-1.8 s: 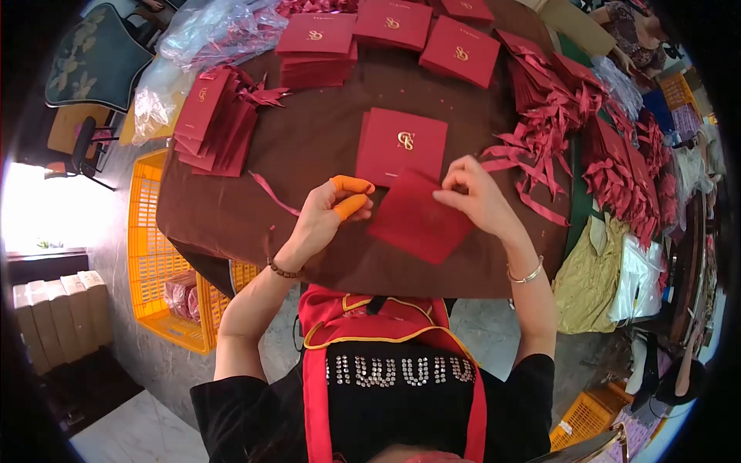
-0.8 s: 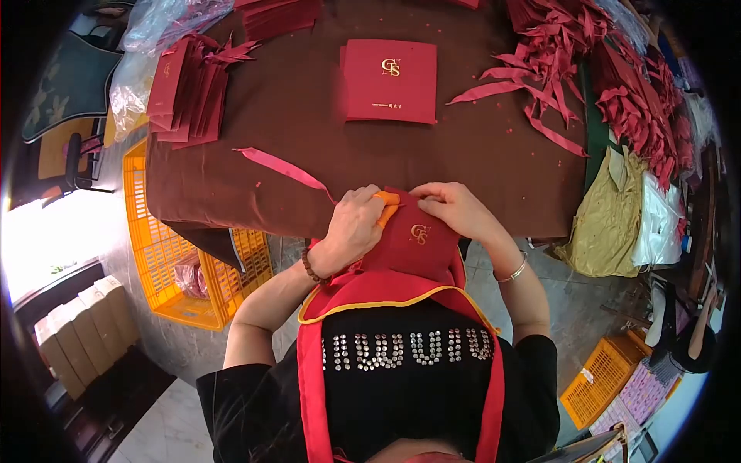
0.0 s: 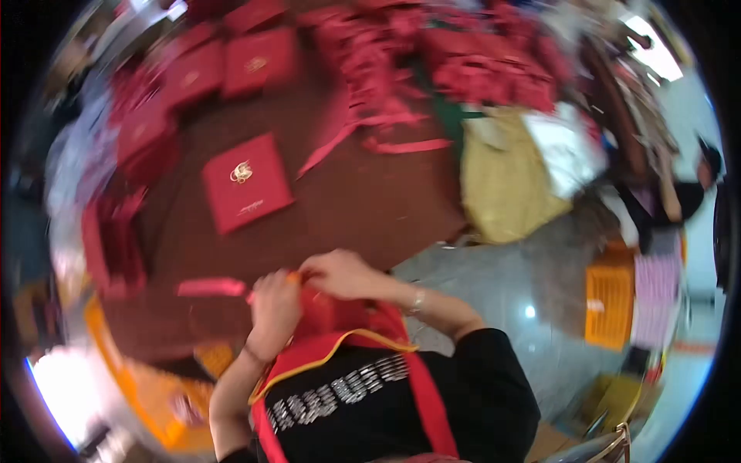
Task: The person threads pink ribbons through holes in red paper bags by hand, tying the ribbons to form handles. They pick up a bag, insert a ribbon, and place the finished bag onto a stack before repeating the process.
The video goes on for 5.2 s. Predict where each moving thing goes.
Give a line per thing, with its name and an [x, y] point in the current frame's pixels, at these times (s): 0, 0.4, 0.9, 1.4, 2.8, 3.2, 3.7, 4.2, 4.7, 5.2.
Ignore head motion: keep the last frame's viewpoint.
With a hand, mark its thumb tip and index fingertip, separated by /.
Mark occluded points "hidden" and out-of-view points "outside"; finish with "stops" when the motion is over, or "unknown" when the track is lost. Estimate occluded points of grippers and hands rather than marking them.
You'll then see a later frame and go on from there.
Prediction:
red paper bag with gold logo: [332, 313] [320, 310] [307, 311] [307, 307] stops
pink satin ribbon: [234, 287] [237, 292] [256, 313] [258, 310] [252, 302] [264, 297] [265, 298] [261, 300] [267, 297] [269, 299]
left hand: [294, 288]/[296, 282] [300, 287]/[296, 270] [288, 281]/[307, 266] [252, 244]/[253, 224] [223, 312]/[223, 283] [303, 305]/[300, 293] [316, 295]/[311, 285] [312, 285]/[311, 273] [316, 286]/[311, 273] [316, 288]/[309, 280]
right hand: [312, 282]/[304, 272] [311, 288]/[308, 275] [307, 294]/[303, 283] [307, 287]/[300, 272] [333, 289]/[337, 282] [326, 285]/[330, 280] [326, 282]/[327, 280] [329, 285]/[329, 281] [331, 287]/[330, 282] [331, 290]/[329, 284]

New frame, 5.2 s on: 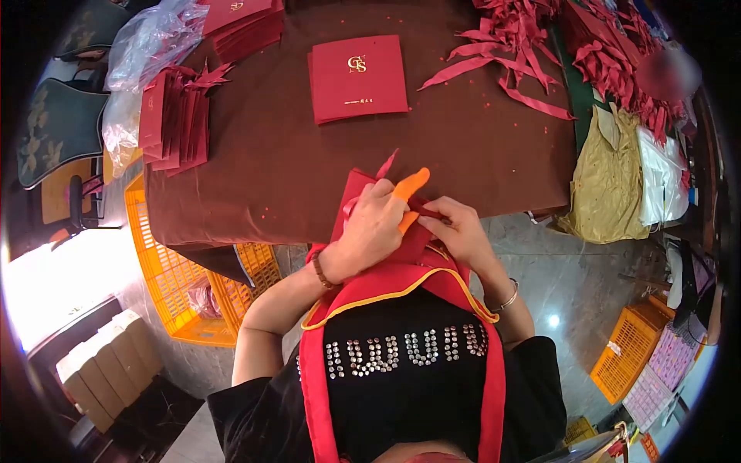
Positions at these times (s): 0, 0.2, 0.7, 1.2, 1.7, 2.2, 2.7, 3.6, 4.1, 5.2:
red paper bag with gold logo: [396, 227] [396, 236] [375, 232] [378, 235] [375, 234] [374, 225] [372, 211] [421, 187] [422, 186] [405, 214]
pink satin ribbon: [348, 208] [368, 226] [365, 254] [379, 250] [393, 230] [401, 197] [415, 137] [433, 140] [431, 119] [417, 149]
pink satin ribbon: [464, 66] [464, 66] [464, 66] [464, 66] [464, 66] [464, 66] [464, 66] [470, 56] [495, 35] [313, 175]
left hand: [407, 212]/[405, 200] [403, 212]/[405, 196] [396, 206]/[391, 207] [406, 200]/[400, 199] [411, 154]/[413, 163] [389, 102]/[405, 106] [380, 188]/[403, 161] [433, 84]/[441, 81] [453, 32]/[457, 22] [379, 190]/[383, 181]
right hand: [422, 219]/[421, 211] [420, 222]/[416, 212] [414, 224]/[410, 213] [416, 220]/[414, 213] [406, 232]/[408, 213] [408, 230]/[412, 213] [409, 199]/[420, 165] [456, 187]/[460, 176] [427, 169]/[431, 151] [405, 190]/[410, 175]

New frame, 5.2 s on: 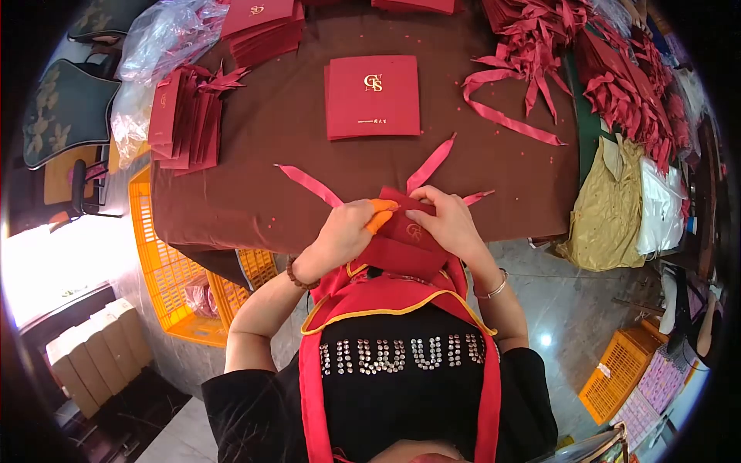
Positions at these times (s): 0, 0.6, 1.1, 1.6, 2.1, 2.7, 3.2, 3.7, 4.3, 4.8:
red paper bag with gold logo: [410, 236] [412, 240] [411, 240] [412, 241] [411, 242] [401, 246] [391, 250] [391, 254] [403, 237] [404, 240]
pink satin ribbon: [426, 174] [427, 178] [426, 179] [426, 179] [426, 180] [425, 186] [417, 191] [419, 190] [422, 185] [425, 188]
pink satin ribbon: [324, 192] [325, 193] [326, 193] [328, 195] [328, 192] [321, 198] [329, 228] [341, 233] [342, 202] [316, 215]
left hand: [387, 213]/[391, 203] [390, 219]/[380, 220] [392, 214]/[384, 215] [394, 227]/[389, 226] [396, 224]/[387, 224] [394, 225]/[400, 205] [386, 219]/[386, 219] [399, 210]/[401, 211] [286, 189]/[293, 171] [216, 215]/[241, 205]
right hand: [411, 213]/[417, 198] [414, 215]/[418, 201] [413, 216]/[417, 204] [416, 218]/[415, 206] [412, 223]/[415, 212] [413, 226]/[415, 213] [400, 236]/[404, 228] [401, 240]/[400, 230] [440, 230]/[444, 208] [441, 233]/[449, 218]

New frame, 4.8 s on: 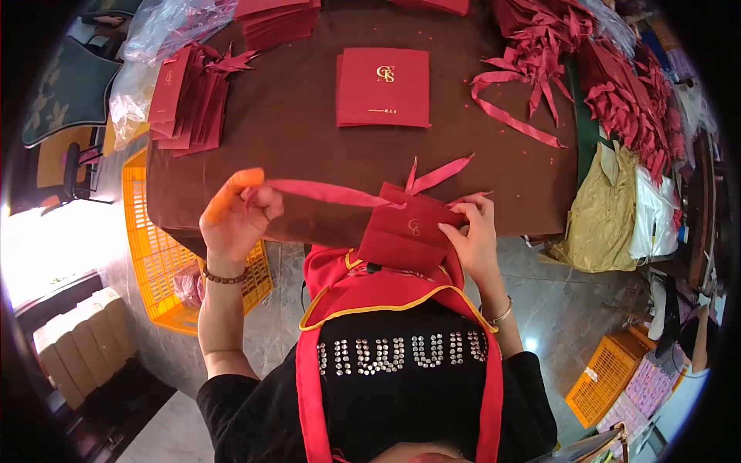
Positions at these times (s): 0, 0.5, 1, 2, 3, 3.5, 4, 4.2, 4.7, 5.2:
red paper bag with gold logo: [409, 230] [412, 231] [422, 227] [420, 233] [418, 238] [417, 242] [400, 243] [393, 245] [389, 244] [384, 234]
pink satin ribbon: [432, 179] [436, 181] [440, 178] [437, 184] [434, 187] [433, 188] [436, 189] [440, 190] [443, 199] [409, 190]
pink satin ribbon: [331, 193] [374, 212] [364, 199] [359, 202] [355, 218] [358, 227] [383, 255] [374, 254] [396, 248] [410, 211]
left hand: [223, 190]/[250, 180] [381, 221]/[398, 215] [423, 224]/[424, 211] [419, 232]/[416, 226] [422, 238]/[421, 222] [419, 235]/[420, 224] [418, 220]/[412, 224] [415, 222]/[415, 222] [431, 192]/[428, 191] [419, 125]/[422, 125]
right hand: [445, 224]/[454, 210] [443, 230]/[447, 221] [442, 226]/[444, 217] [438, 230]/[439, 222] [439, 235]/[438, 228] [438, 238]/[437, 227] [435, 240]/[434, 230] [431, 239]/[432, 229] [425, 238]/[428, 225] [411, 246]/[422, 213]

